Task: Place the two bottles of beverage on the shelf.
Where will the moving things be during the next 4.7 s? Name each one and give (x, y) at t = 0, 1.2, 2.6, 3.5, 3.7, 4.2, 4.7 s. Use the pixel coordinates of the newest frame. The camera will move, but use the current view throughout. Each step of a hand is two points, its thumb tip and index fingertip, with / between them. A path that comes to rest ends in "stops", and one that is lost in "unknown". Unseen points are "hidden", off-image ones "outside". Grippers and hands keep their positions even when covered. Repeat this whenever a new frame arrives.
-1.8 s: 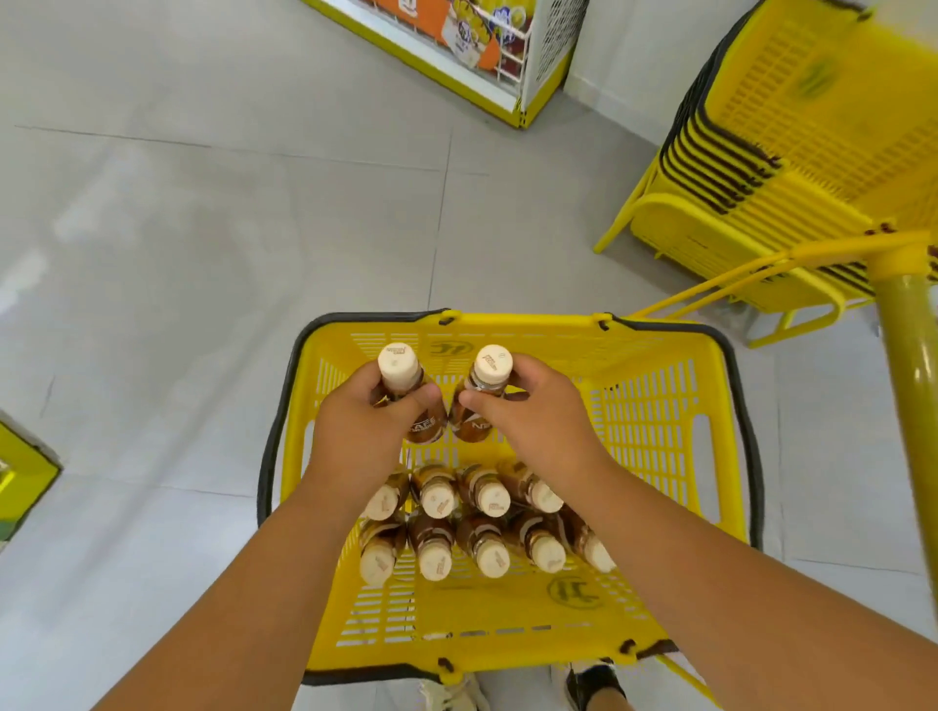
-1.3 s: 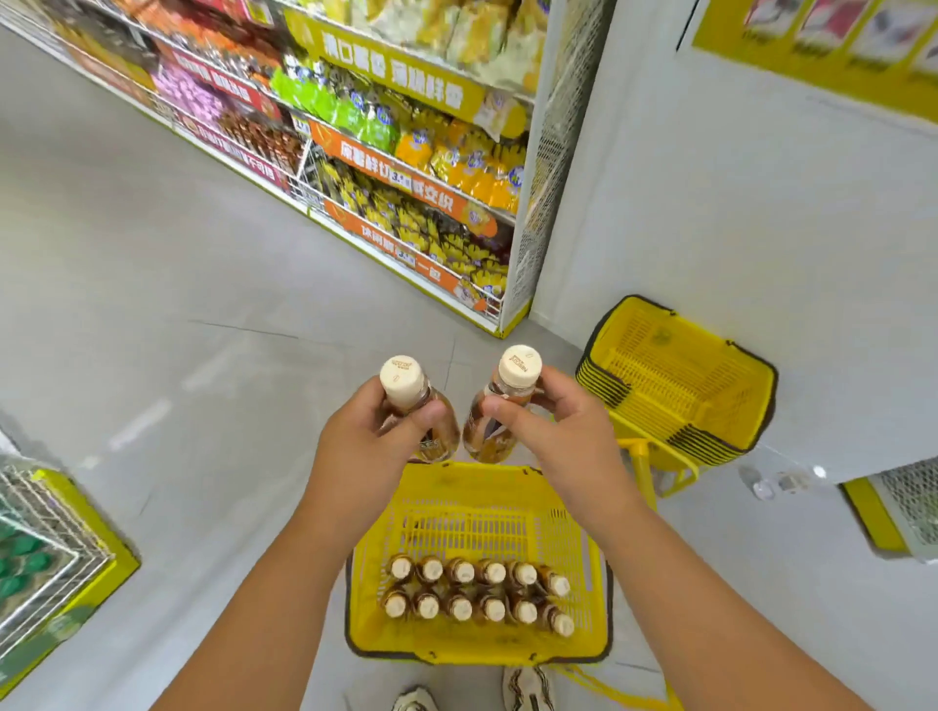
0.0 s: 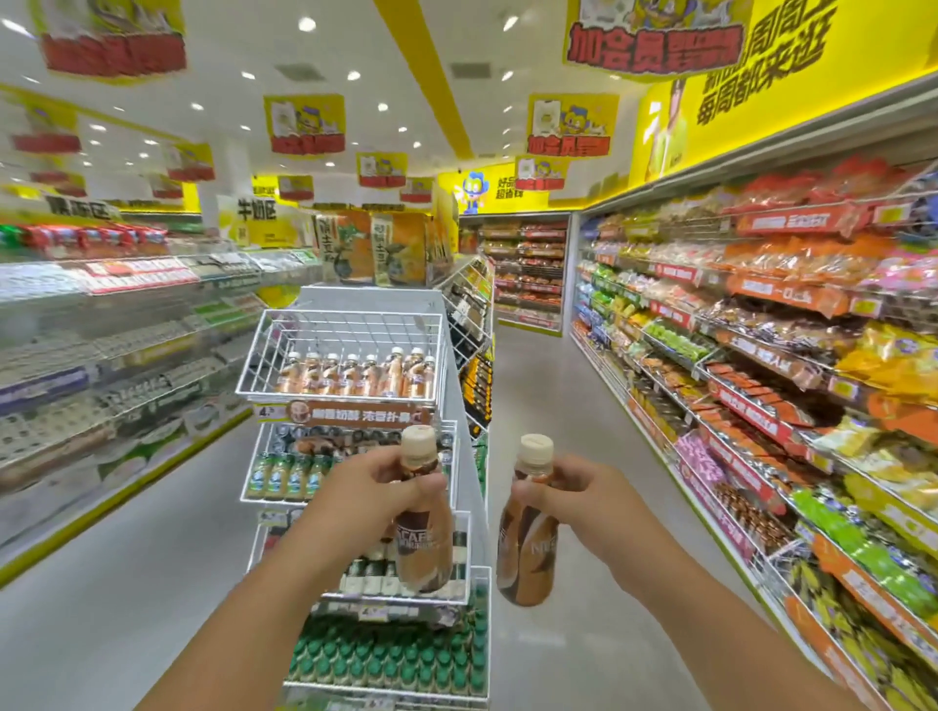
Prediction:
brown Nescafe coffee bottle: (422, 513) (327, 357) (361, 390) (366, 379) stops
brown Nescafe coffee bottle: (528, 525) (367, 355) (377, 384) (375, 375) stops
left hand: (444, 474)/(441, 459) (333, 330)/(331, 329) (362, 355)/(355, 348) (366, 385)/(361, 366) (366, 390)/(362, 370) (349, 430)/(356, 401) (380, 508)/(400, 473)
right hand: (518, 489)/(517, 483) (354, 334)/(357, 336) (366, 357)/(384, 350) (369, 382)/(386, 360) (371, 390)/(389, 367) (361, 430)/(391, 406) (392, 522)/(459, 504)

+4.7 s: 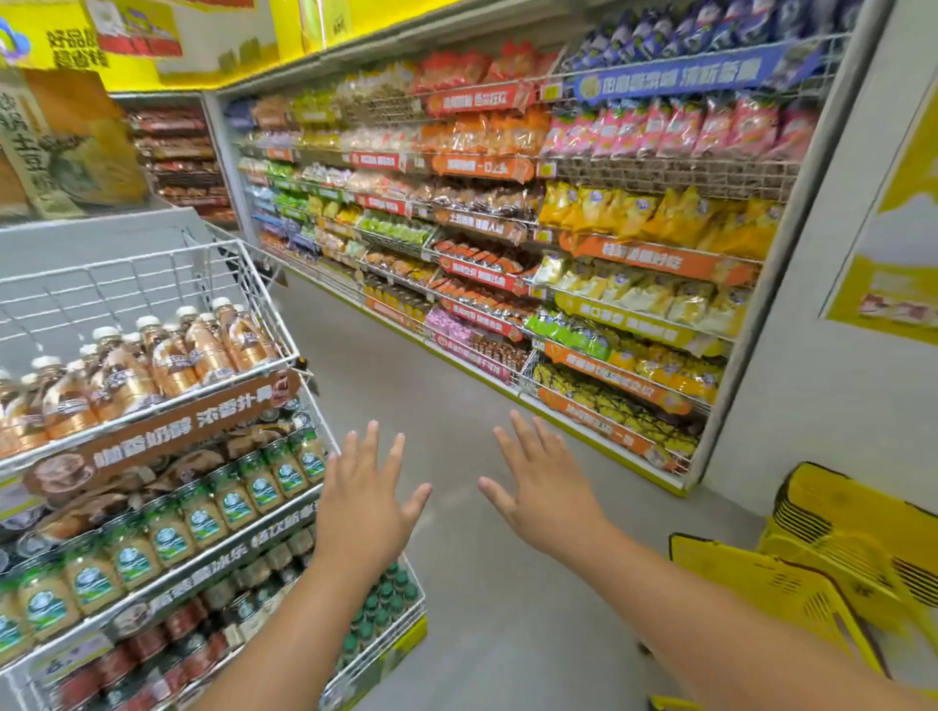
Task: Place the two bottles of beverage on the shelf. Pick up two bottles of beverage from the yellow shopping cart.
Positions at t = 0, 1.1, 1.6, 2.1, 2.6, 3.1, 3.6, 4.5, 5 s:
brown Nescafe coffee bottle: hidden (792, 654) (792, 654) (792, 654) (792, 654) (794, 651) (783, 633) (873, 442) (935, 348)
brown Nescafe coffee bottle: hidden (821, 666) (821, 666) (821, 666) (821, 666) (814, 655) (809, 646) (907, 472) outside
left hand: (432, 480)/(401, 438) outside outside/(904, 555) (838, 589)/(802, 573) (811, 645)/(791, 618) (806, 657)/(796, 647) (798, 636)/(783, 624) (888, 437)/(869, 427) outside
right hand: (493, 476)/(506, 424) outside outside (851, 602)/(848, 589) (821, 641)/(821, 641) (822, 653)/(814, 641) (806, 635)/(807, 624) (907, 458)/(913, 444) outside

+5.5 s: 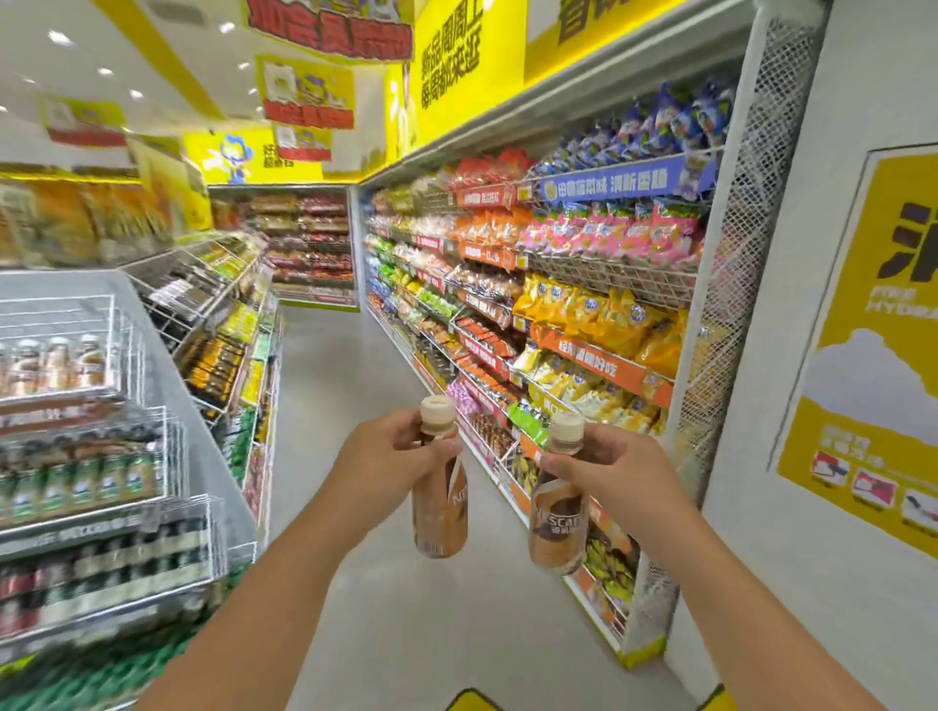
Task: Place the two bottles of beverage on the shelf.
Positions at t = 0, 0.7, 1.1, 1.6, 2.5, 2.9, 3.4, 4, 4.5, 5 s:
brown Nescafe coffee bottle: (440, 481) outside outside outside outside outside outside outside outside outside
brown Nescafe coffee bottle: (560, 495) (120, 526) outside outside outside outside outside outside outside outside
left hand: (459, 443)/(456, 420) outside outside outside outside outside outside outside outside outside
right hand: (545, 465)/(546, 442) (66, 487)/(64, 467) outside outside outside outside outside outside outside outside

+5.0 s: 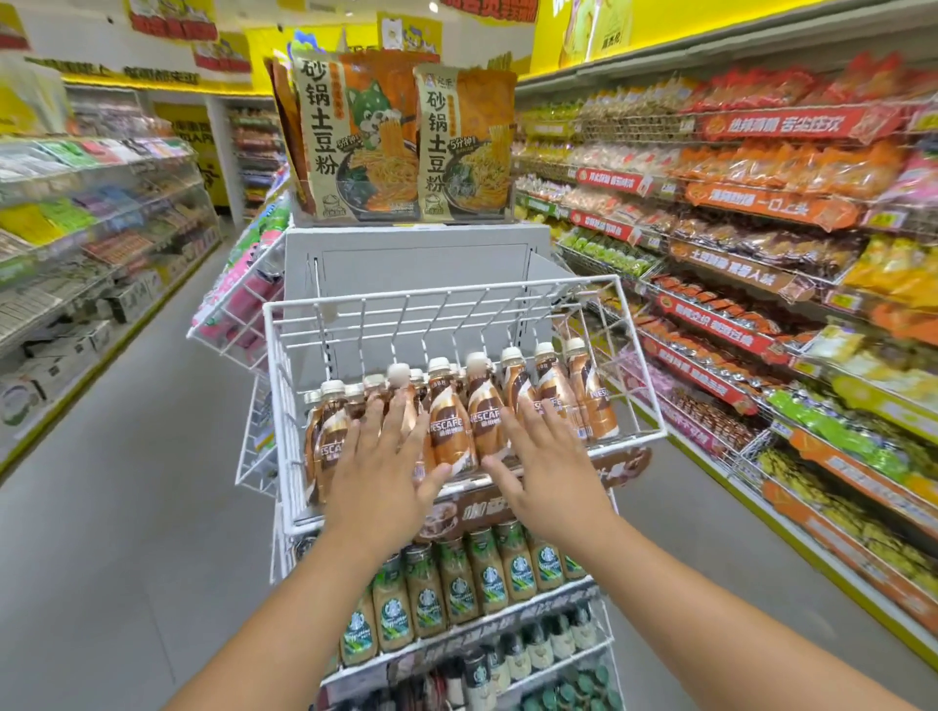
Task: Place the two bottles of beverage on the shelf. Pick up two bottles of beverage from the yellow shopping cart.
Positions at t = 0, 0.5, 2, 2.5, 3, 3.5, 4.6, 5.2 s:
left hand: (448, 461)/(422, 405) (675, 606)/(611, 520) unknown
right hand: (486, 454)/(506, 404) (726, 601)/(700, 516) unknown

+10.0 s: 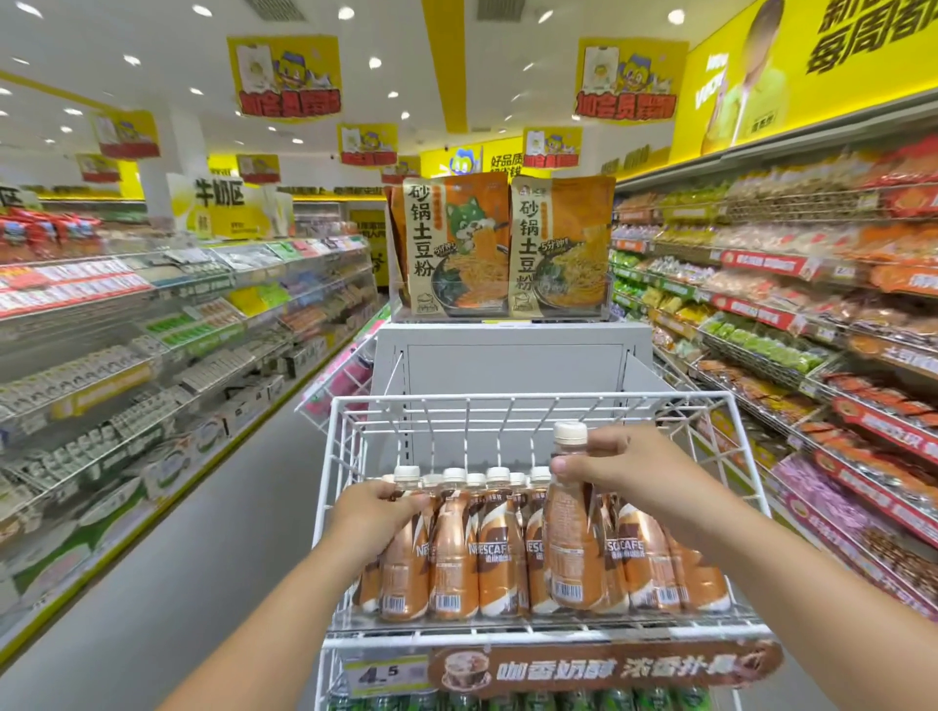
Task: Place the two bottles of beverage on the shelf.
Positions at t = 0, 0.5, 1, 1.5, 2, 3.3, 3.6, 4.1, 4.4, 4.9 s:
brown Nescafe coffee bottle: (573, 519) (571, 522) (563, 520) (395, 507) (374, 527) (366, 542) stops
left hand: (427, 492)/(393, 484) (446, 486)/(411, 467) (597, 539)/(557, 504) (433, 521)/(393, 503) (401, 539)/(367, 528) (322, 640)/(337, 560) (445, 547)/(409, 493) (592, 594)/(536, 520) (683, 681)/(609, 572) outside
right hand: (552, 464)/(553, 460) (547, 472)/(545, 457) (544, 479)/(542, 465) (587, 519)/(603, 432) (591, 539)/(607, 467) (581, 552)/(601, 478) (602, 546)/(619, 474) (660, 609)/(664, 522) (734, 705)/(718, 584) outside

